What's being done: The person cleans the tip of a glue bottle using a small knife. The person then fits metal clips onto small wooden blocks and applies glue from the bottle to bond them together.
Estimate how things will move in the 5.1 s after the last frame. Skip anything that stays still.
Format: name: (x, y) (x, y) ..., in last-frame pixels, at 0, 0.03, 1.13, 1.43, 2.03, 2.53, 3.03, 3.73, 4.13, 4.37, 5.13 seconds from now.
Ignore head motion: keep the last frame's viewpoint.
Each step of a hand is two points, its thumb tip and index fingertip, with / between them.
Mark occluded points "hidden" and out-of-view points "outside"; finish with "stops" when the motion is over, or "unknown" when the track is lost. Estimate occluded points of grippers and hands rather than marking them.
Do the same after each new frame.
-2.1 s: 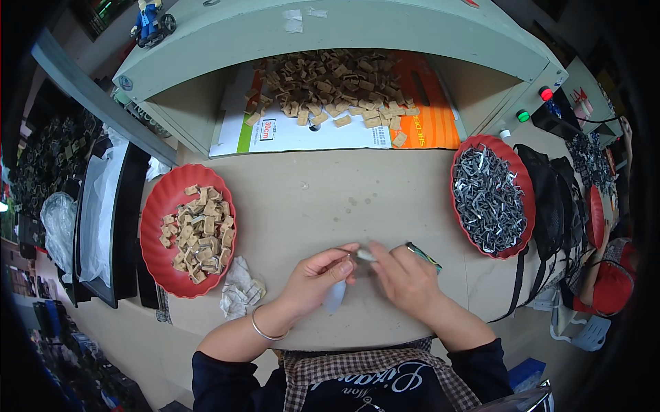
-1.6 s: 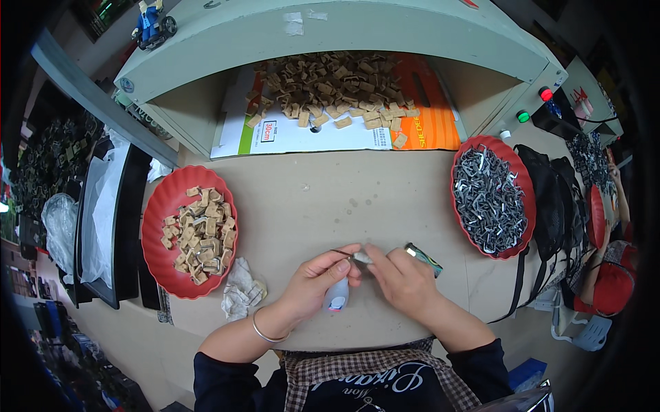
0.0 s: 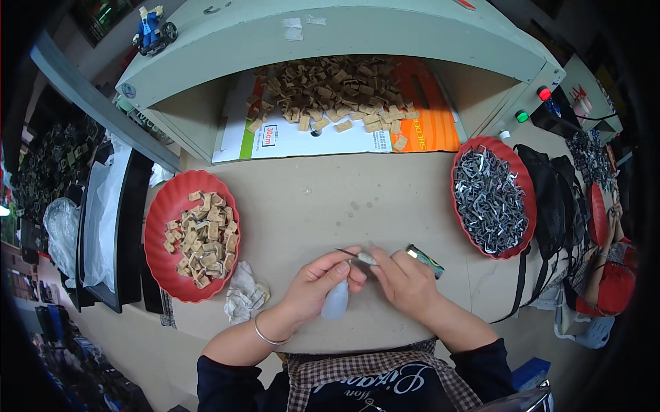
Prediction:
small translucent glue bottle: (336, 296) (337, 296) (336, 295) (334, 287) (359, 265) (376, 248) (393, 243) (485, 201) (519, 201) (475, 228) (391, 269)
small red-handled knife: (370, 260) (371, 259) (379, 244) (393, 255) (417, 243) stops
small tan wooden block: hidden hidden hidden hidden hidden hidden (343, 153) (352, 258) (350, 260) (358, 271) (357, 292)
left hand: (342, 265)/(355, 247) (343, 265)/(356, 248) (342, 264)/(355, 249) (338, 257)/(347, 247) (355, 239)/(362, 235) (343, 128)/(343, 122) (341, 158)/(344, 142) (350, 264)/(355, 245) (349, 265)/(356, 251) (353, 273)/(362, 262) (356, 276)/(364, 291)
right hand: (382, 261)/(383, 242) (380, 262)/(381, 243) (381, 260)/(381, 243) (402, 264)/(403, 247) (353, 286)/(352, 256) (365, 258)/(360, 247) (377, 251)/(374, 241) (489, 206)/(487, 196) (507, 204)/(511, 198) (450, 238)/(452, 229) (370, 283)/(361, 272)

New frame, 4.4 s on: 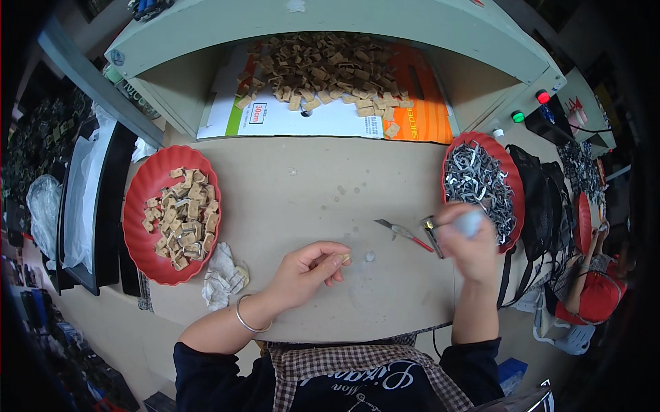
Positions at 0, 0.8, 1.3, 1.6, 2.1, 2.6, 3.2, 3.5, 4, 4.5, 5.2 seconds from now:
small translucent glue bottle: (467, 224) (379, 258) (396, 259) (387, 276) (365, 283) (385, 261) (380, 257) (380, 255) (375, 253) (389, 228) (406, 244)
small tan wooden block: (344, 259) (342, 280) (340, 260) (342, 258) (346, 257) (342, 260) (345, 261) (345, 258) (346, 257) (335, 248) (329, 243)
small metal clip: hidden (357, 277) (357, 252) (356, 262) (346, 264) (348, 265) (349, 266) (349, 259) (349, 257) (331, 247) (325, 244)
left hand: (339, 260)/(348, 250) (342, 263)/(350, 279) (343, 264)/(353, 259) (340, 268)/(347, 248) (339, 273)/(349, 253) (341, 272)/(346, 262) (340, 271)/(346, 258) (346, 270)/(345, 256) (346, 268)/(343, 258) (324, 242)/(340, 243) (315, 238)/(336, 237)
right hand: (441, 231)/(444, 222) (357, 271)/(348, 259) (366, 262)/(367, 251) (367, 264)/(369, 254) (369, 270)/(363, 255) (361, 272)/(360, 256) (356, 273)/(354, 258) (357, 263)/(354, 251) (353, 262)/(350, 254) (377, 238)/(380, 217) (408, 252)/(407, 229)

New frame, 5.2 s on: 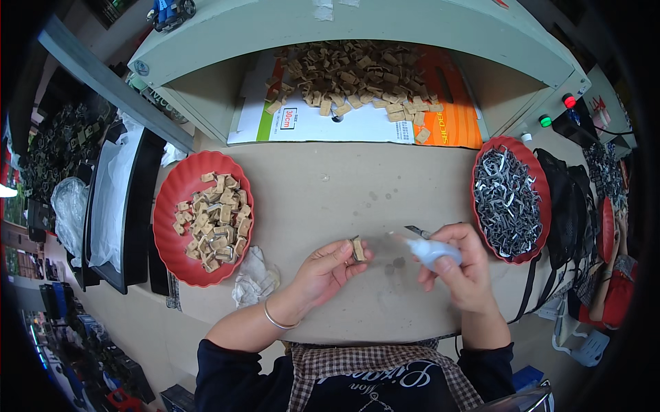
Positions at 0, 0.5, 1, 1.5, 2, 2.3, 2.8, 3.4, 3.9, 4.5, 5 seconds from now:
small translucent glue bottle: (433, 252) (409, 262) (401, 268) (399, 267) (397, 271) (397, 272) (399, 272) (397, 273) (398, 275) (414, 263) (421, 234)
left hand: (344, 244)/(365, 243) (342, 240)/(362, 240) (340, 241)/(363, 239) (341, 241)/(364, 240) (340, 240)/(363, 239) (341, 239)/(362, 239) (340, 238)/(360, 236) (339, 236)/(359, 234) (337, 235)/(357, 233) (336, 234)/(356, 234) (347, 244)/(361, 255)
right hand: (435, 260)/(435, 237) (398, 269)/(417, 246) (386, 276)/(404, 255) (385, 276)/(400, 255) (383, 277)/(399, 257) (382, 278)/(399, 258) (384, 279)/(399, 260) (383, 281)/(399, 261) (383, 281)/(400, 262) (394, 274)/(414, 251) (412, 239)/(413, 221)

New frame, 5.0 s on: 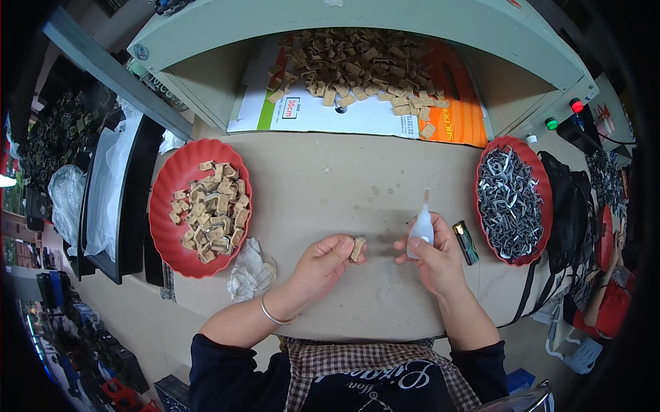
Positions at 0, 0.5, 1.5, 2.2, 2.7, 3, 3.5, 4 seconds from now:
small translucent glue bottle: (422, 231) (402, 258) stops
small tan wooden block: (357, 248) (374, 257) (368, 266) stops
small metal clip: (353, 248) (358, 256) (369, 270) stops
left hand: (346, 239)/(360, 250) (367, 269)/(370, 255) (365, 278)/(365, 265) (365, 276)/(363, 264) (364, 274)/(367, 262) (363, 275)/(367, 261) (363, 276)/(365, 264) (362, 279)/(359, 267)
right hand: (412, 236)/(413, 218) (382, 263)/(376, 249) (380, 273)/(379, 260) (378, 272)/(378, 259) (379, 271)/(380, 259) stops

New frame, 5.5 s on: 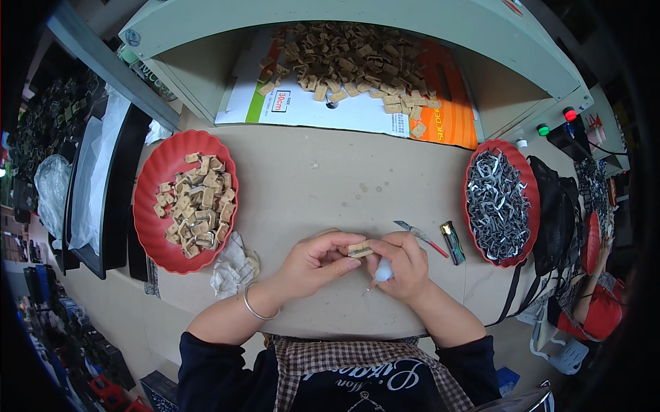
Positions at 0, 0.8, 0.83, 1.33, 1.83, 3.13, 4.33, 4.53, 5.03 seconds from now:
small translucent glue bottle: (383, 271) (375, 266) (374, 266) (377, 261) (381, 247) (379, 241) (390, 238) (388, 238) (397, 237)
small tan wooden block: hidden hidden hidden hidden hidden (361, 78) (364, 230) (362, 232) (369, 228)
left hand: (351, 264)/(363, 239) (352, 260)/(361, 235) (352, 260)/(361, 235) (347, 256)/(356, 234) (227, 218)/(222, 201) (354, 75)/(359, 67) (330, 282)/(337, 263) (323, 314)/(326, 302) (329, 202)/(331, 170)
right hand: (373, 251)/(375, 242) (368, 252)/(371, 240) (369, 252)/(371, 240) (366, 248)/(369, 237) (361, 246)/(365, 225) (360, 242)/(360, 224) (366, 241)/(366, 219) (365, 242)/(363, 220) (374, 240)/(372, 216)

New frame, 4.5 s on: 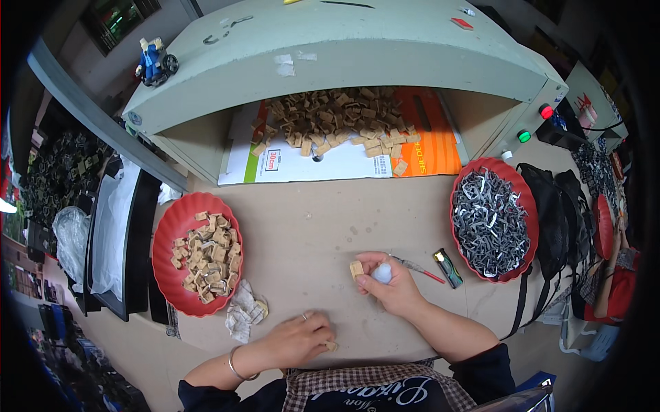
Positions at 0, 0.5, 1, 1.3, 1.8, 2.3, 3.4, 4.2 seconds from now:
small translucent glue bottle: (382, 273) (390, 271) (375, 280) (388, 281) (480, 219) (511, 220) (396, 291) (376, 317)
small tan wooden block: (357, 270) (363, 266) (345, 287) (347, 286) (341, 276) (338, 276) (345, 295) (348, 282)
left hand: (328, 346)/(331, 335) (319, 247)/(318, 220) (344, 294)/(347, 282) (345, 292)/(347, 283) (337, 278)/(341, 262) (336, 275)/(342, 259) (345, 290)/(355, 280) (346, 290)/(352, 273)
right hand: (360, 279)/(357, 259) (368, 276)/(365, 255) (357, 284)/(356, 275) (373, 283)/(371, 271) (485, 223)/(483, 209) (504, 216)/(508, 211) (370, 290)/(371, 278) (363, 296)/(359, 289)

